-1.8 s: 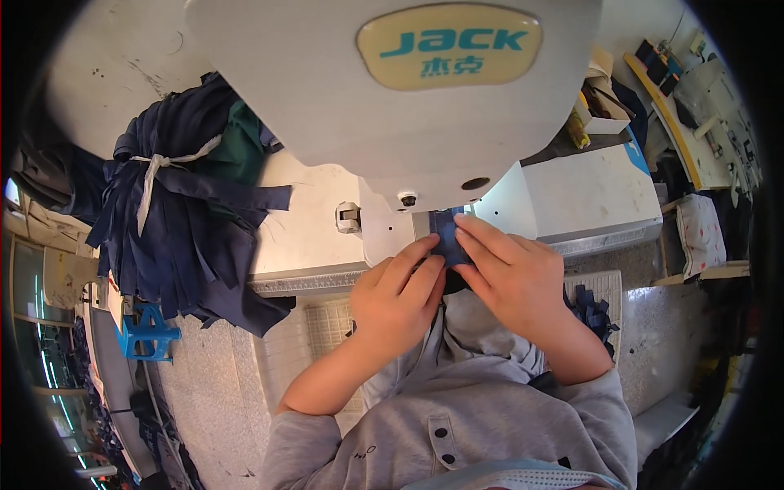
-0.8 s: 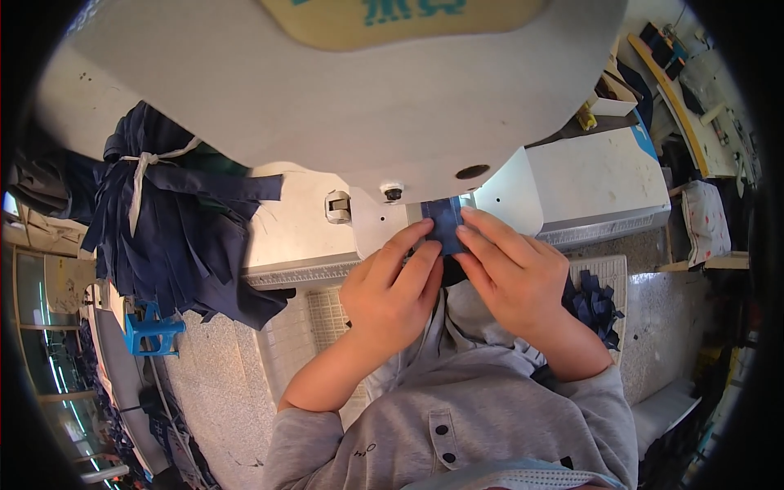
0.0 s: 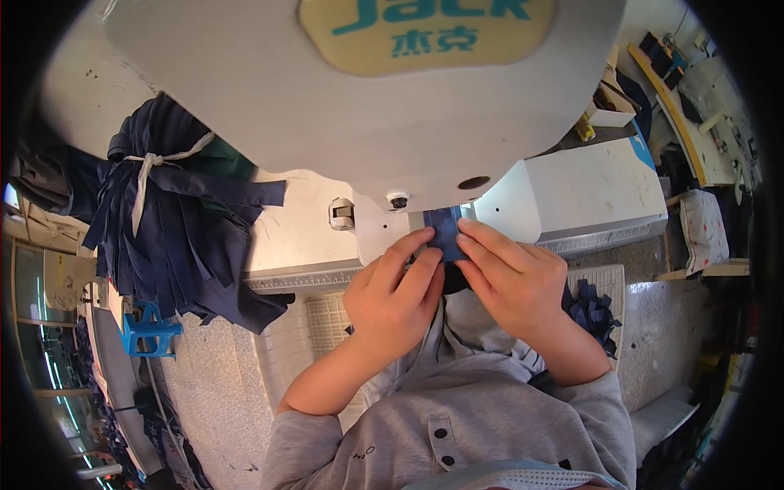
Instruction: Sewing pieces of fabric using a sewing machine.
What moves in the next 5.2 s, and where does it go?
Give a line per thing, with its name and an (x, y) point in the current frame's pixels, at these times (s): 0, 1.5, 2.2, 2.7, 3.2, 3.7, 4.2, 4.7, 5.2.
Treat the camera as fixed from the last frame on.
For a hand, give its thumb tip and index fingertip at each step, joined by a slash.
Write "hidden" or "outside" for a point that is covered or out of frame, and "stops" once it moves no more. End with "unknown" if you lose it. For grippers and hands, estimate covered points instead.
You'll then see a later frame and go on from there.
navy fabric strip with tabs: (446, 235) (446, 253) (445, 247) (445, 243) (441, 243) (457, 303) (430, 285) (450, 260) (446, 235)
right hand: (463, 263)/(463, 238) (464, 278)/(459, 263) (463, 269)/(458, 253) (461, 266)/(457, 247) (460, 260)/(459, 241) (451, 326)/(461, 294) (466, 319)/(468, 305) (470, 303)/(466, 278) (462, 261)/(465, 236)

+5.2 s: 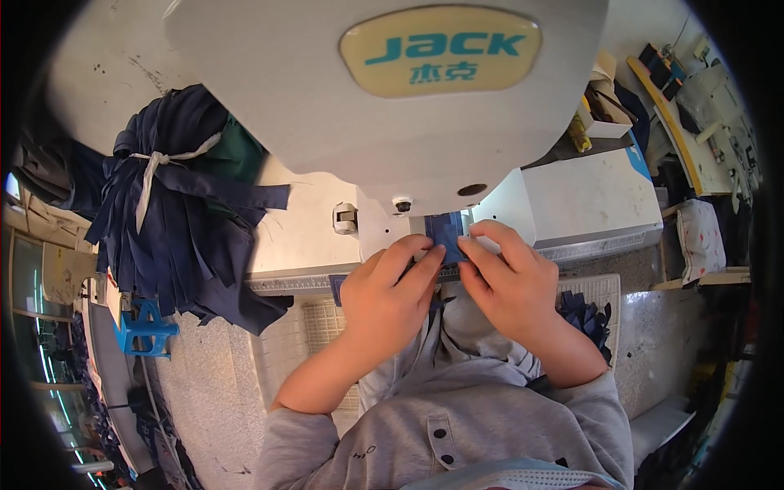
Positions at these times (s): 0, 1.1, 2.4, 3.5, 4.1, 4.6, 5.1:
left hand: (428, 265)/(437, 248) (429, 268)/(436, 249) (430, 269)/(437, 250) (440, 289)/(437, 273) unknown
right hand: (460, 266)/(464, 242) (456, 266)/(467, 241) (457, 266)/(468, 242) (452, 284)/(443, 253) (455, 282)/(443, 263) (452, 278)/(453, 258) (451, 268)/(455, 252)

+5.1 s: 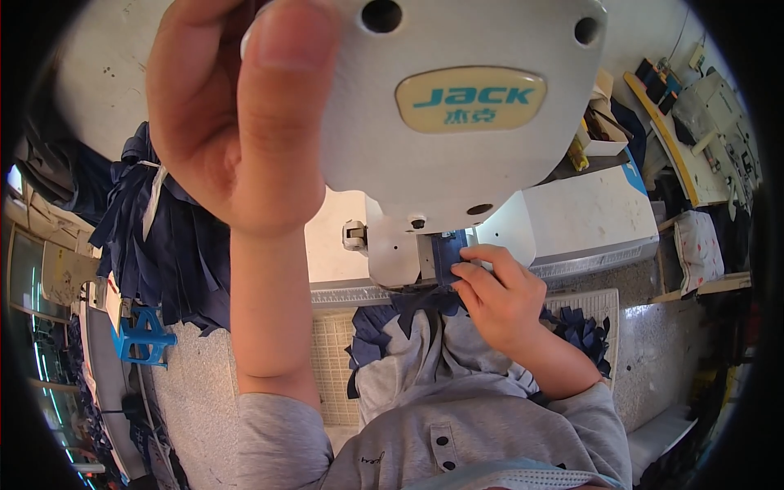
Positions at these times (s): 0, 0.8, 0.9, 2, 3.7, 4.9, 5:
navy fabric strip with tabs: (447, 265) (455, 264) (455, 263) (454, 287) (449, 257) (444, 269) (446, 269)
left hand: (235, 118)/outside (440, 286)/(446, 268) (439, 283)/(446, 265) (431, 318)/(449, 301) unknown
right hand: (454, 285)/(458, 269) (451, 281)/(460, 256) (450, 282)/(460, 256) (473, 318)/(472, 301) (465, 285)/(464, 254) (449, 295)/(455, 279) (448, 296)/(456, 279)

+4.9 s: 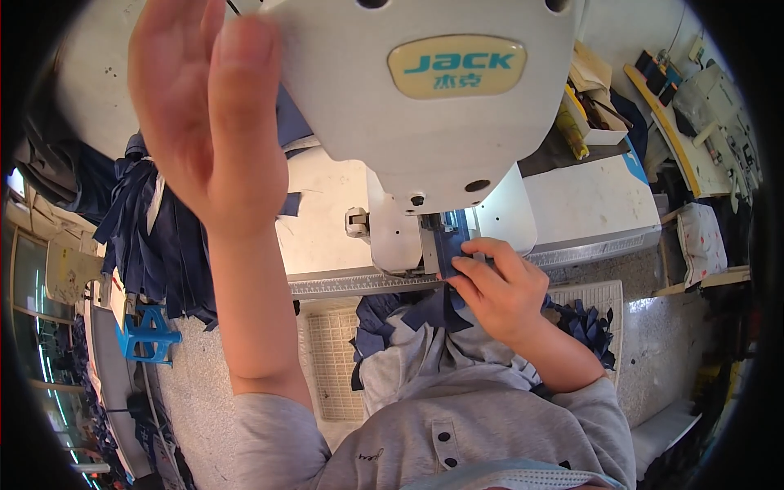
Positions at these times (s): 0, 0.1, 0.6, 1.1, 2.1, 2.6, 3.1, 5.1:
navy fabric strip with tabs: (448, 255) (450, 255) (449, 255) (450, 251) (447, 242) (436, 309) (459, 263) (451, 243)
left hand: (189, 42)/outside outside (208, 25)/outside outside (377, 278)/(346, 235) (416, 302)/(407, 290) (439, 300)/(450, 289) (430, 269)/(436, 258)
right hand: (453, 281)/(459, 264) (452, 282)/(460, 264) (452, 283)/(459, 262) (452, 274)/(459, 256) (446, 267)/(455, 252) (453, 332)/(456, 309) (476, 296)/(476, 283) (460, 269)/(470, 246)

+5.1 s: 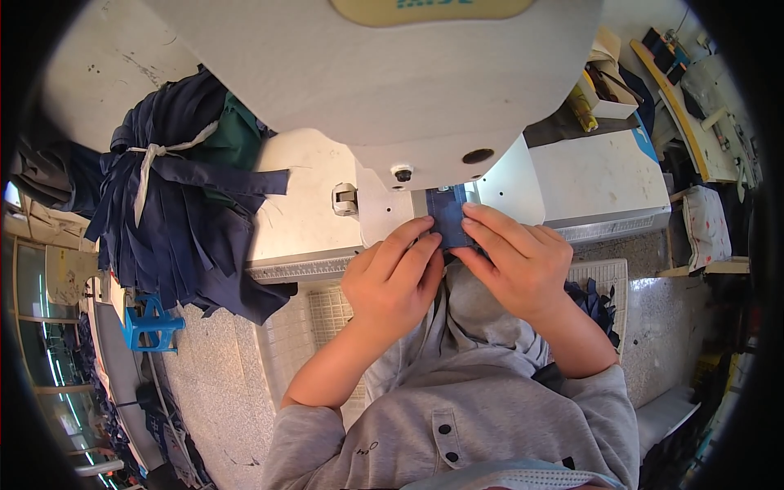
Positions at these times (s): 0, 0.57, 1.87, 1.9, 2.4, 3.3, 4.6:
navy fabric strip with tabs: (448, 220) (450, 220) (452, 227) (451, 228) (450, 236) (452, 227) (483, 231)
left hand: (426, 249)/(432, 238) (433, 248)/(434, 234) (266, 233)/(226, 150) (179, 235)/(138, 115) unknown
right hand: (459, 250)/(469, 224) (462, 246)/(471, 222) (462, 250)/(473, 230) (462, 251)/(473, 232) (460, 262)/(473, 239) (463, 254)/(475, 232) (467, 264)/(475, 260)

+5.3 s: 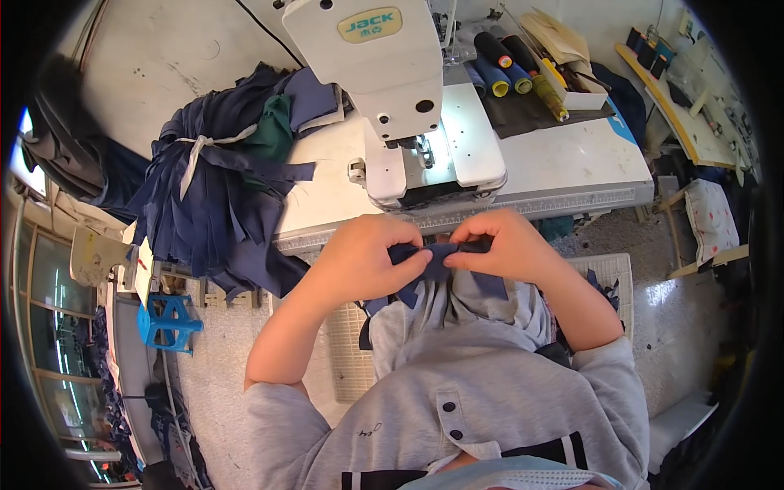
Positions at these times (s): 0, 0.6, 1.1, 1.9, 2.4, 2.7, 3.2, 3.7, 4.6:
navy fabric strip with tabs: (439, 260) (438, 205) (439, 186) (435, 186) (436, 186) (437, 186) (437, 184) (437, 185) (441, 189)
left hand: (420, 258)/(415, 252) (430, 239)/(424, 214) (428, 208)/(428, 188) stops
right hand: (446, 264)/(447, 253) (463, 229)/(459, 212) (458, 208)/(454, 188) (449, 208)/(449, 180) (450, 210)/(451, 184) (450, 209)/(452, 184) (450, 208)/(451, 184) (451, 207)/(452, 184) (452, 219)/(461, 197)

